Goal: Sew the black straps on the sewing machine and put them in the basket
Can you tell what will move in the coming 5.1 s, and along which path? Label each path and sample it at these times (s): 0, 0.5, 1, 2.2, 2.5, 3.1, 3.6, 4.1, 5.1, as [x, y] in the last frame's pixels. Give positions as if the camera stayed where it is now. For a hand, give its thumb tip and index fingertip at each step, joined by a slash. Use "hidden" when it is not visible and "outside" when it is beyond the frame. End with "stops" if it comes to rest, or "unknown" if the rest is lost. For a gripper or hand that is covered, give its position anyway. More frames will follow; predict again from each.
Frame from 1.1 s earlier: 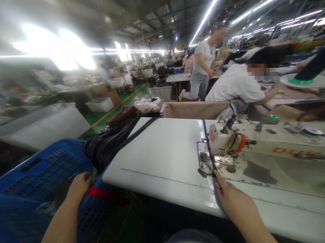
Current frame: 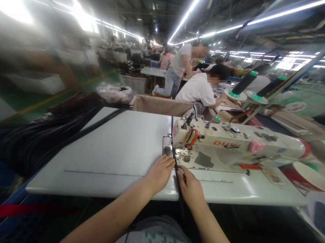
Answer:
black strap: [175, 158] [174, 156] [173, 139] [172, 139] [171, 135] [165, 131] [160, 135] [157, 142] [143, 159]
small thread snips: [184, 178] [190, 174] [191, 175] [189, 177] [189, 177] [189, 179] [189, 179] [189, 178] [229, 214]
left hand: [171, 167]/[176, 162] [177, 170]/[175, 158] [173, 168]/[175, 159] [171, 161]/[174, 154] [168, 150]/[172, 147] [170, 147]/[172, 146] [168, 151]/[170, 152] [170, 156]/[171, 155] [173, 173]/[171, 162]
right hand: [180, 172]/[177, 166] [183, 170]/[180, 171] [183, 171]/[180, 172] [185, 174]/[180, 173] [185, 174]/[180, 173] [185, 175]/[180, 174] [186, 176]/[180, 173] [186, 176]/[181, 173] [224, 199]/[210, 198]

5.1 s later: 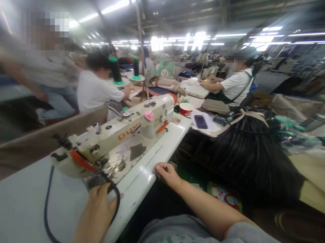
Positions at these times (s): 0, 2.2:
black strap: [52, 236] [126, 202]
small thread snips: [166, 169] [196, 169]
left hand: [116, 192]/[109, 183] [117, 189]/[120, 183]
right hand: [157, 165]/[154, 173] [188, 169]/[191, 170]

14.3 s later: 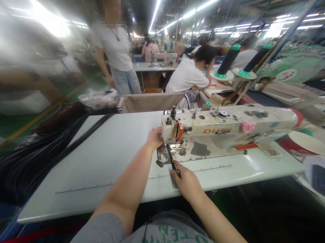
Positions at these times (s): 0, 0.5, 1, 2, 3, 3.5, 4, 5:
black strap: hidden hidden [152, 128] [126, 159] [19, 185] hidden hidden hidden
black strap: [173, 164] [173, 163] [174, 162] [172, 162] [169, 154] [169, 154] [169, 156] [171, 162]
small thread snips: [178, 172] [177, 171] [180, 168] [147, 163] hidden hidden hidden [182, 175]
left hand: [166, 137]/[168, 128] [167, 136]/[169, 130] [157, 131]/[157, 135] [135, 162]/[132, 160] [8, 186]/[15, 178] unknown
right hand: [173, 170]/[173, 160] [174, 169]/[173, 158] [176, 168]/[173, 160] [145, 155]/[144, 166] [176, 169]/[173, 158] [174, 169]/[172, 158] [175, 170]/[172, 159] [175, 171]/[175, 162]

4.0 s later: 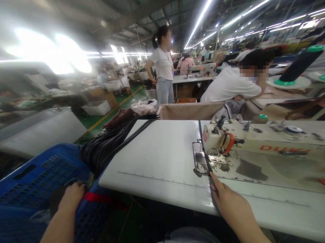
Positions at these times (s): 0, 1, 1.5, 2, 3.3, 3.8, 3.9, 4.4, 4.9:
black strap: [209, 168] [212, 175] [209, 170] [204, 154] [203, 145] [203, 141] [202, 138] [199, 135] [193, 138]
small thread snips: hidden [225, 194] [234, 191] [234, 190] [233, 192] stops
left hand: [84, 181]/[82, 185] [206, 177]/[212, 173] [212, 179]/[209, 167] [208, 177]/[209, 167] [205, 169]/[208, 164] [201, 163]/[205, 161] [199, 158]/[203, 156] [205, 151]/[208, 147] [202, 155]/[203, 155]
right hand: [215, 187]/[211, 173] [216, 187]/[215, 177] [221, 184]/[220, 185] [222, 184]/[220, 185] [223, 186]/[220, 187] stops

